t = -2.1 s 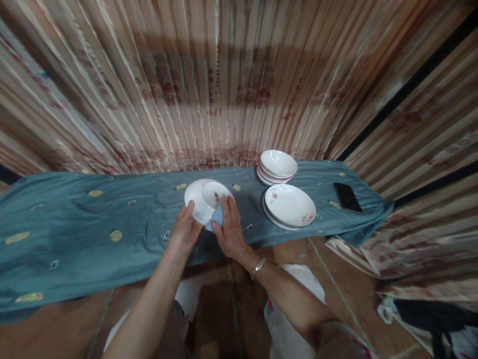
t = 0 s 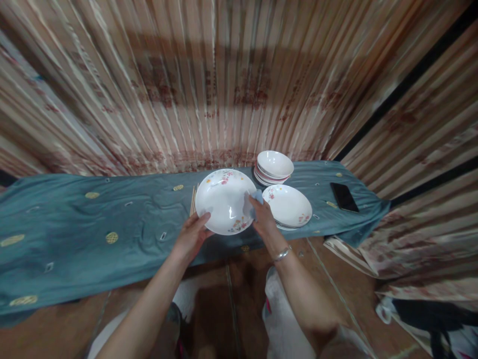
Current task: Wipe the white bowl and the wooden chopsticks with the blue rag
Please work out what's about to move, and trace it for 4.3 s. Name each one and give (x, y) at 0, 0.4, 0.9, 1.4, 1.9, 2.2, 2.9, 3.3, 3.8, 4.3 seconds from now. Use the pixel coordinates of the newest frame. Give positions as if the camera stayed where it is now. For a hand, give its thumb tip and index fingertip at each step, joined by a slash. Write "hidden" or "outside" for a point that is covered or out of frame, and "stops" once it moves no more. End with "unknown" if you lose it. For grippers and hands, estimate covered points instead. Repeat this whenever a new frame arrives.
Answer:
white floral bowl: (226, 201) (224, 208) (221, 209) (227, 215) (230, 216) (227, 211) (220, 208) (227, 202) (261, 200) (291, 200)
blue rag: (252, 201) (252, 195) (224, 208) (232, 198) (213, 206) (209, 210) (231, 216) (256, 191) (299, 205) (327, 208)
left hand: (212, 214)/(212, 210) (212, 217)/(211, 211) (210, 216)/(206, 207) (214, 218)/(204, 204) (213, 217)/(207, 205) (212, 215)/(205, 203) (207, 212)/(198, 198) (210, 208)/(203, 195) (243, 206)/(238, 195) (272, 206)/(268, 196)
right hand: (248, 196)/(248, 194) (245, 199)/(250, 184) (226, 215)/(229, 201) (234, 203)/(233, 193) (216, 211)/(214, 199) (211, 222)/(204, 212) (236, 225)/(229, 227) (260, 202)/(253, 195) (300, 191)/(296, 201) (318, 204)/(317, 201)

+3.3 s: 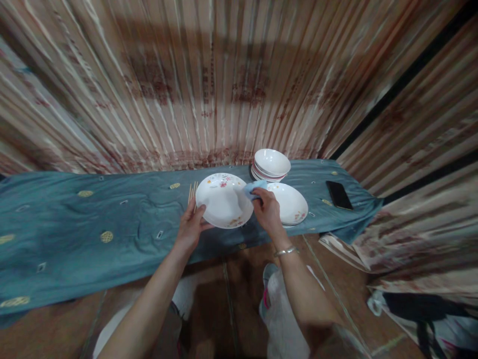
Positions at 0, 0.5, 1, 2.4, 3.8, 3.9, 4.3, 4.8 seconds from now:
white floral bowl: (224, 200) (258, 198) (288, 198) (283, 202) stops
blue rag: (253, 189) (295, 203) (322, 206) (313, 210) (229, 237) (227, 239) (227, 232) (219, 216)
left hand: (207, 206)/(200, 193) (240, 205)/(235, 194) (269, 204)/(265, 194) (265, 204)/(257, 193) (208, 210)/(209, 203) (203, 215)/(204, 208) (194, 224)/(194, 221) (195, 227)/(194, 226)
right hand: (257, 200)/(250, 194) (296, 189)/(293, 199) (314, 202)/(312, 199) (310, 203)/(312, 204) (227, 226)/(223, 218) (224, 229)/(220, 213) (227, 222)/(225, 215) (219, 206)/(220, 211)

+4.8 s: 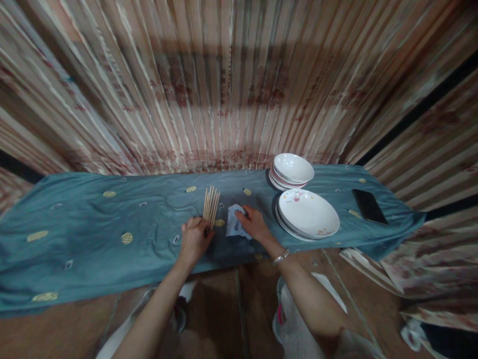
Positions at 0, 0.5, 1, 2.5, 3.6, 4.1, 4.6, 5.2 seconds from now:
blue rag: (237, 222) (236, 225) (233, 220) (235, 221) (238, 219) (238, 224) (251, 209) (238, 225)
single wooden chopstick: hidden (227, 210) (233, 203) (239, 214) (241, 214) (241, 210) (250, 222) (240, 210)
left hand: (211, 232)/(210, 232) (207, 225)/(209, 227) (227, 223)/(222, 226) (234, 239)/(229, 242) (238, 237)/(237, 243) (240, 238)/(235, 239) (247, 247)/(244, 252) (240, 236)/(239, 245)
right hand: (237, 212)/(237, 217) (238, 214)/(241, 222) (237, 211)/(233, 217) (237, 215)/(235, 218) (239, 212)/(239, 217) (239, 217)/(237, 222) (251, 202)/(251, 208) (238, 218)/(237, 224)

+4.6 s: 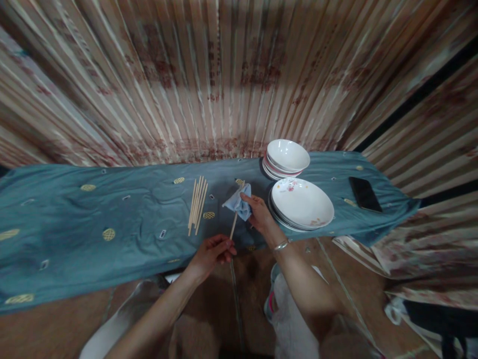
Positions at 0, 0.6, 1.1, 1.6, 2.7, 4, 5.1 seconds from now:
blue rag: (240, 201) (226, 219) (225, 227) (228, 230) (246, 254) (232, 249) (237, 239)
single wooden chopstick: (236, 216) (225, 203) (218, 204) (220, 205) (240, 202) stops
left hand: (235, 241)/(232, 246) (228, 230)/(228, 239) (216, 213)/(216, 212) (226, 209)/(221, 209) (248, 199)/(240, 200) (203, 210)/(201, 208) (206, 207)/(205, 210)
right hand: (240, 194)/(241, 199) (225, 212)/(226, 217) (219, 221)/(220, 225) (222, 224)/(223, 229) (238, 248)/(242, 254) (225, 244)/(227, 248) (233, 233)/(233, 236)

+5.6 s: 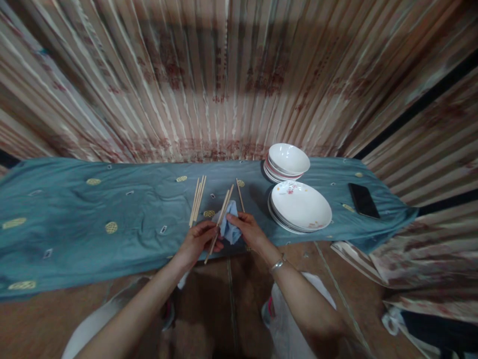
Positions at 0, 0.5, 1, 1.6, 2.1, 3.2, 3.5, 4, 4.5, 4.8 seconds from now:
blue rag: (231, 223) (223, 227) (228, 217) (220, 216) (224, 209) (212, 217) (219, 215) (236, 198) (223, 207) (210, 218)
bunch of wooden chopsticks: (219, 225) (214, 228) (222, 216) (214, 209) (200, 206) (219, 206) (224, 208) (224, 219) (221, 212) (216, 209)
left hand: (222, 228)/(218, 231) (217, 231)/(214, 234) (221, 233)/(224, 236) (211, 226)/(212, 236) (199, 219)/(199, 216) (214, 220)/(212, 230) (216, 226)/(217, 231) (218, 233)/(215, 239) (213, 228)/(213, 236) (209, 224)/(210, 234)
right hand: (227, 216)/(226, 221) (216, 220)/(217, 226) (223, 211)/(224, 215) (222, 205)/(220, 215) (232, 204)/(230, 208) (213, 218)/(213, 221) (220, 212)/(220, 213) (240, 195)/(239, 197) (227, 203)/(225, 205) (213, 216)/(212, 217)

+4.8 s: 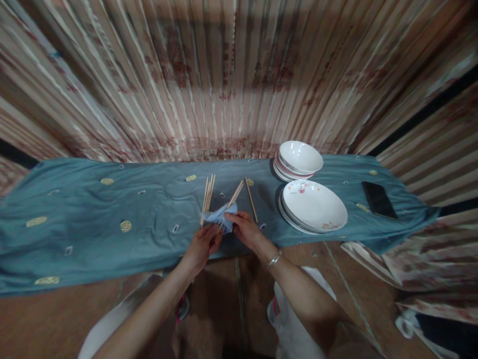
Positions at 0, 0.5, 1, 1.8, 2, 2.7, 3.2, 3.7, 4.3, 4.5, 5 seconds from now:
blue rag: (222, 217) (236, 205) (248, 197) (227, 214) (225, 216) (233, 210) (247, 197) (240, 202) (222, 217) (225, 215) (234, 207)
bunch of wooden chopsticks: (228, 208) (233, 211) (237, 215) (231, 208) (229, 210) (233, 208) (237, 214) (234, 214) (228, 209) (229, 209) (235, 206)
left hand: (222, 224)/(222, 233) (226, 229)/(225, 235) (229, 232)/(225, 238) (225, 226)/(225, 232) (224, 224)/(225, 231) (227, 226)/(229, 232) (229, 231)/(230, 238) (227, 230)/(228, 238) (223, 224)/(225, 234) (223, 223)/(228, 230) (229, 228)/(229, 234)
right hand: (225, 215)/(224, 216) (239, 202)/(238, 203) (252, 193)/(252, 196) (230, 209)/(228, 210) (227, 213)/(226, 214) (234, 206)/(233, 207) (252, 192)/(251, 197) (245, 196)/(244, 200) (225, 214)/(225, 216) (227, 212)/(227, 214) (236, 204)/(235, 206)

